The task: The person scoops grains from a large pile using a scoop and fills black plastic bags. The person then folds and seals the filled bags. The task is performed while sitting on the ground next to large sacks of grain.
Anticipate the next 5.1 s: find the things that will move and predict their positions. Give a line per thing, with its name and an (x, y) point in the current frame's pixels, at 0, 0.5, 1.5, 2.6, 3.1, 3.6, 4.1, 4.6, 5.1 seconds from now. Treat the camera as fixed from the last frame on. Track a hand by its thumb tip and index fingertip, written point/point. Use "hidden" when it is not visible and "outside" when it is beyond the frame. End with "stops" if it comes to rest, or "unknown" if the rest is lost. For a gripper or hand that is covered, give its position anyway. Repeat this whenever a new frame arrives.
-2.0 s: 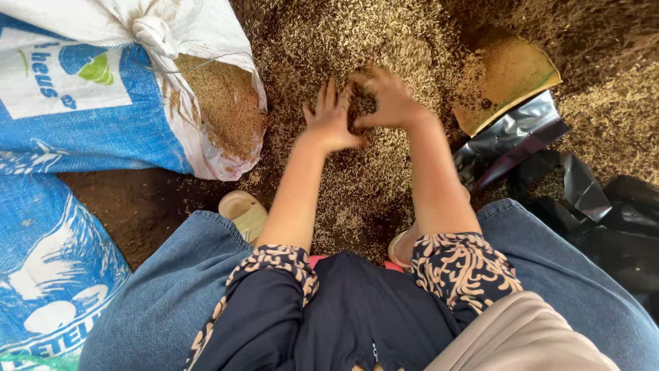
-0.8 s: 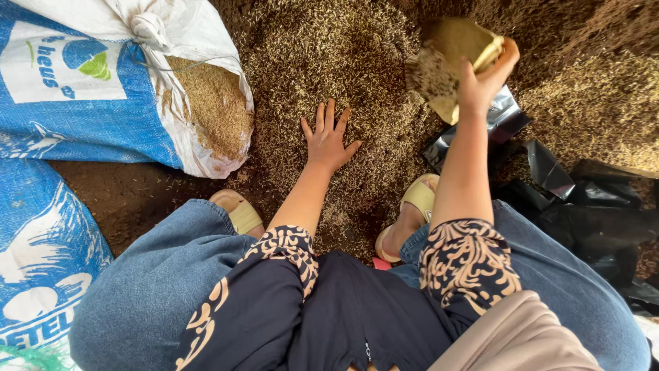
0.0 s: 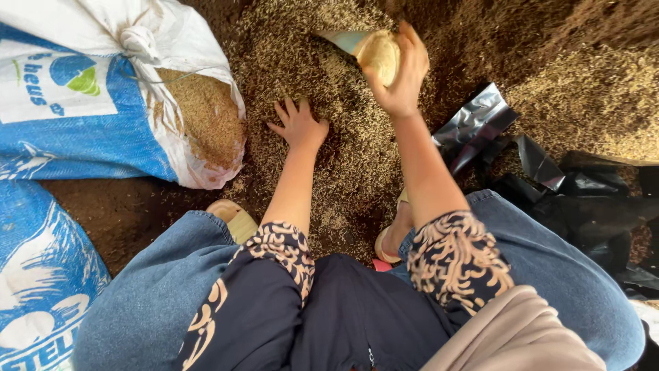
yellowish plastic scoop: (369, 52) (379, 42) stops
black plastic bag: (474, 124) (489, 103) (493, 81) (504, 79) (627, 35) (499, 47) (322, 154) (269, 159) (281, 226)
left hand: (324, 125)/(304, 100) (340, 108)/(330, 82) (410, 130)/(412, 123) (431, 130)/(448, 110) (436, 133)/(449, 110) (408, 30)/(399, 32) (324, 101)/(306, 98) (275, 106)/(264, 107) (249, 106)/(261, 97)
right hand: (371, 68)/(395, 39) (449, 106)/(477, 110) (417, 112)/(437, 117) (499, 92)/(494, 92) (602, 57)/(604, 50) (441, 59)/(452, 49) (349, 60)/(360, 66) (312, 103)/(318, 93) (311, 111)/(298, 106)

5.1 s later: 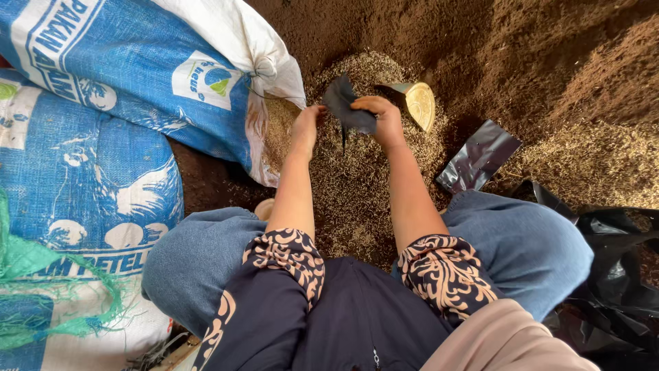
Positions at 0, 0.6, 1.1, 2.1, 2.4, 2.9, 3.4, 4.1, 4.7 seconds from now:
black plastic bag: (348, 107) (356, 112) (347, 100) (353, 115) (352, 128) (355, 109) (342, 99) (357, 96) (345, 93)
left hand: (316, 107)/(324, 107) (348, 108)/(347, 104) (352, 106)/(351, 103) (339, 106)/(338, 108) (339, 100)/(334, 107) (348, 123)/(342, 126) (336, 109)/(330, 113) (367, 128)/(358, 112) (341, 94)/(340, 105)
right hand: (360, 109)/(352, 105) (354, 102)/(356, 97) (356, 104)/(356, 107) (360, 97)/(368, 97) (356, 98)/(361, 95) (365, 90)/(380, 92) (350, 113)/(356, 118) (370, 99)/(367, 107) (366, 92)/(366, 98)

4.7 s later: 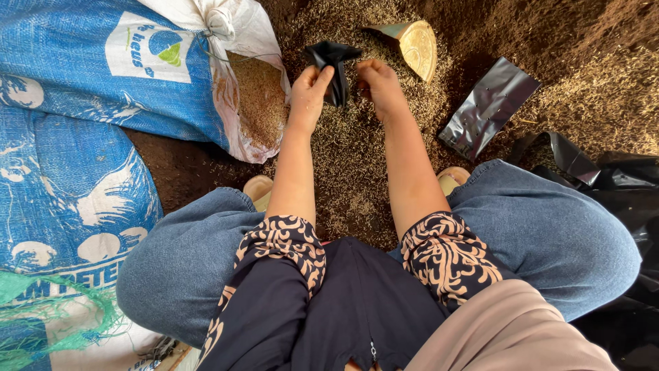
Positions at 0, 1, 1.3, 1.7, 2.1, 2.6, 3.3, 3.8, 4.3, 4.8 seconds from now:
yellowish plastic scoop: (414, 46) (414, 46) (414, 46) (414, 46) (414, 46) (414, 46) (414, 46) (414, 46) (401, 21) (469, 32)
black plastic bag: (334, 67) (351, 73) (345, 98) (336, 102) (343, 102) (338, 93) (337, 100) (342, 84) (345, 78) (345, 78)
left hand: (329, 69)/(328, 81) (326, 99)/(294, 58) (316, 85)/(314, 81) (300, 94)/(307, 90) (315, 103)/(304, 85) (301, 96)/(295, 87) (312, 99)/(305, 90) (318, 78)/(308, 83) (301, 31)/(319, 42) (305, 23)/(311, 34)
right hand: (357, 64)/(358, 70) (398, 75)/(393, 59) (354, 80)/(381, 55) (373, 98)/(375, 84) (379, 91)/(376, 82) (375, 95)/(382, 80) (341, 101)/(336, 83) (372, 53)/(361, 47) (399, 52)/outside (470, 34)/(518, 21)

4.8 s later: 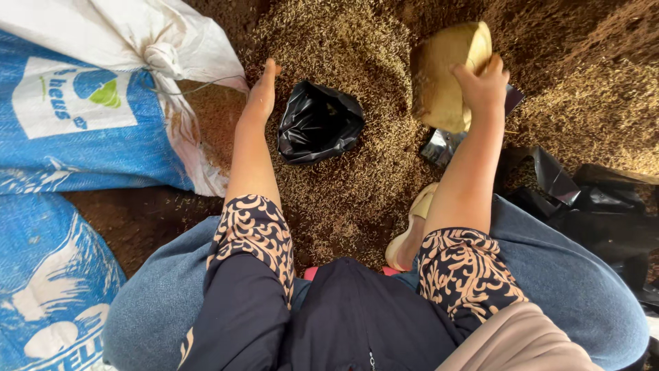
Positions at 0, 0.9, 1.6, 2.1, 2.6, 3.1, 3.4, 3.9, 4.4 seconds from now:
yellowish plastic scoop: (450, 74) (392, 62) (438, 55) (374, 135) (302, 202) (363, 153) (355, 193) stops
black plastic bag: (318, 123) (318, 123) (325, 118) (328, 132) (326, 131) (329, 120) (326, 118) (322, 107) (305, 81)
left hand: (268, 64)/(277, 69) (345, 47)/(348, 49) (294, 125)/(288, 117) (309, 113)/(302, 121) (295, 112)/(296, 109) (293, 115)/(291, 112) (290, 115)/(289, 113) (267, 102)/(271, 95) (259, 101)/(259, 91)
right hand: (451, 71)/(500, 53) (389, 73)/(398, 65) (437, 53)/(439, 49) (389, 77)/(404, 58) (340, 103)/(376, 46) (374, 114)/(408, 72) (354, 92)/(362, 91) (374, 74)/(377, 69) (383, 82)/(377, 67)

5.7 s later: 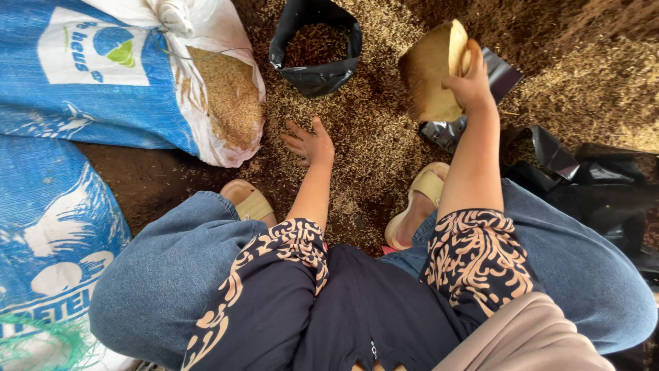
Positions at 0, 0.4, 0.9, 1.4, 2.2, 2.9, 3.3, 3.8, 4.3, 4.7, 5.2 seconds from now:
yellowish plastic scoop: (435, 74) (421, 98) (427, 91) (436, 82) (372, 20) (418, 7) (410, 77) (436, 72) stops
black plastic bag: (315, 47) (315, 47) (315, 47) (315, 47) (324, 56) (337, 39) (340, 38) (339, 43) (346, 49) (361, 40) (356, 50)
left hand: (316, 118)/(287, 122) (338, 109)/(310, 119) (396, 96)/(372, 89) (390, 72)/(394, 62) (303, 52)/(297, 46) (304, 52)/(301, 47) (307, 53)/(303, 52) (303, 56)/(301, 63) (320, 51)/(313, 59) (322, 38)/(312, 47) (323, 31)/(316, 44)
right hand: (447, 88)/(472, 41) (426, 109)/(441, 75) (416, 104)/(441, 83) (436, 93)/(437, 93) (393, 16)/outside (427, 4)/outside (428, 59)/(465, 58) (382, 37)/(391, 33) (386, 23)/(381, 13) (405, 25)/(418, 20) (353, 79)/(351, 65)

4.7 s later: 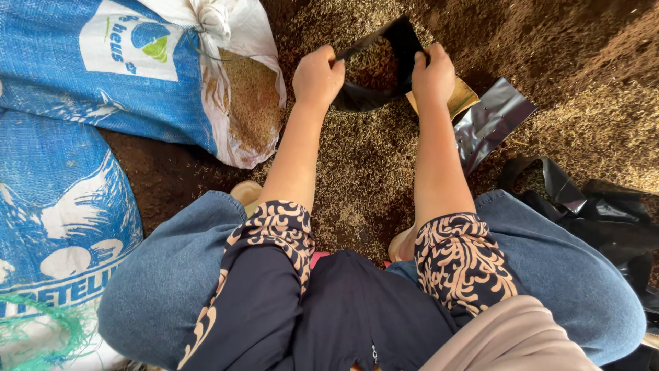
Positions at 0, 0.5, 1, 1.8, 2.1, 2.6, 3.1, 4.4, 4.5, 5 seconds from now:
black plastic bag: (375, 67) (370, 76) (378, 71) (372, 66) (369, 67) (376, 64) (376, 69) (362, 82) (364, 78) (374, 80)
left hand: (341, 62)/(330, 70) (341, 56)/(334, 67) (355, 40)/(342, 56) (336, 80)/(331, 90) (341, 86)/(330, 97) (356, 88)/(354, 100) (348, 74)/(340, 87) (363, 116)/(349, 116) (359, 102)/(340, 94) (340, 70)/(335, 69)
right hand: (415, 58)/(426, 54) (365, 101)/(364, 89) (365, 83)/(370, 81) (332, 76)/(329, 85) (341, 85)/(336, 90) (354, 100)/(357, 106) (346, 85)/(346, 91) (374, 48)/(376, 40) (382, 48)/(387, 39) (378, 99)/(372, 95)

